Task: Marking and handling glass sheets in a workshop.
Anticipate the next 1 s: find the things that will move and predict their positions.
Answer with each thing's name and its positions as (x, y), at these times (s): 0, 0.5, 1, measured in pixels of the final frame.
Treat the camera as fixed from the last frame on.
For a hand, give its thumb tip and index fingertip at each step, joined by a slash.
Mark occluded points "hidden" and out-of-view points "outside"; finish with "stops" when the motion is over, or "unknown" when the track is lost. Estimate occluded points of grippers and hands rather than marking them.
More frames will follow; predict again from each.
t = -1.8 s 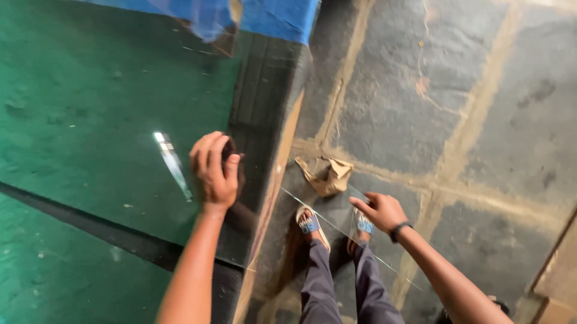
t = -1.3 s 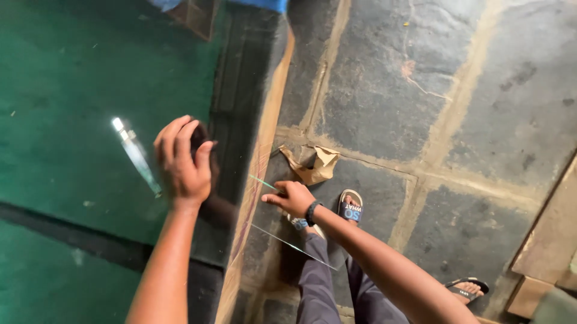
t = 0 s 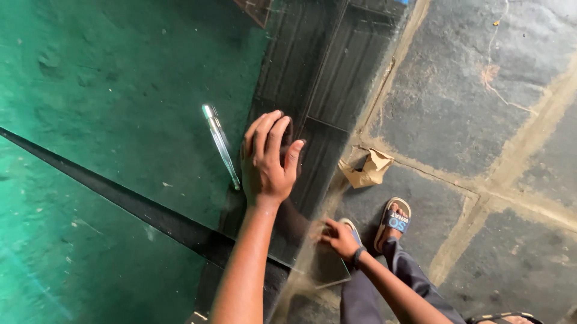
small clear glass piece: (322, 255) (314, 243) hidden
left hand: (301, 140)/(286, 118) (302, 136)/(289, 114) (307, 128)/(297, 108)
right hand: (320, 238)/(319, 222) (315, 211)/(308, 209) (493, 280)/(484, 281)

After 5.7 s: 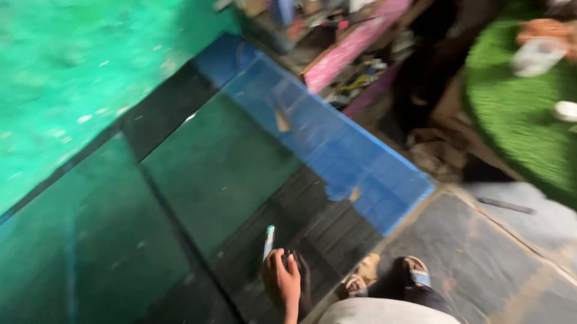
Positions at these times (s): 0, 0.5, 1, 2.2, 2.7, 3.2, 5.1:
pen-shaped glass cutter: (269, 244) (254, 269) (351, 221) (514, 72) (539, 73) (520, 42) (520, 42)
yellow tape measure: hidden (516, 112) (516, 112) (516, 112) (516, 112) (516, 112) (482, 226)
short yellow pencil: hidden (526, 127) (526, 127) (526, 127) (526, 127) (526, 127) (559, 85)
left hand: (292, 255)/(285, 252) (261, 272)/(257, 275) (346, 230)/(346, 227) unknown

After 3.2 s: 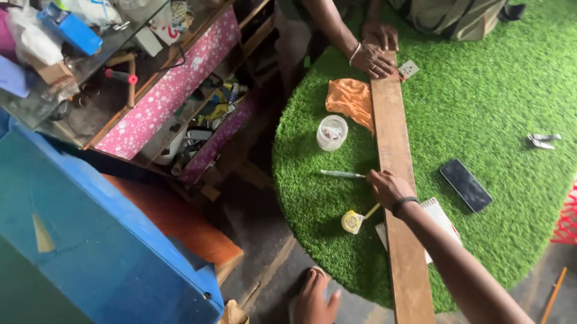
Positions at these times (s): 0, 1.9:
yellow tape measure: (352, 221) outside
short yellow pencil: (371, 212) (402, 197)
left hand: (337, 293)/(328, 279) outside
right hand: (376, 183)/(374, 175) (390, 219)/(387, 217)

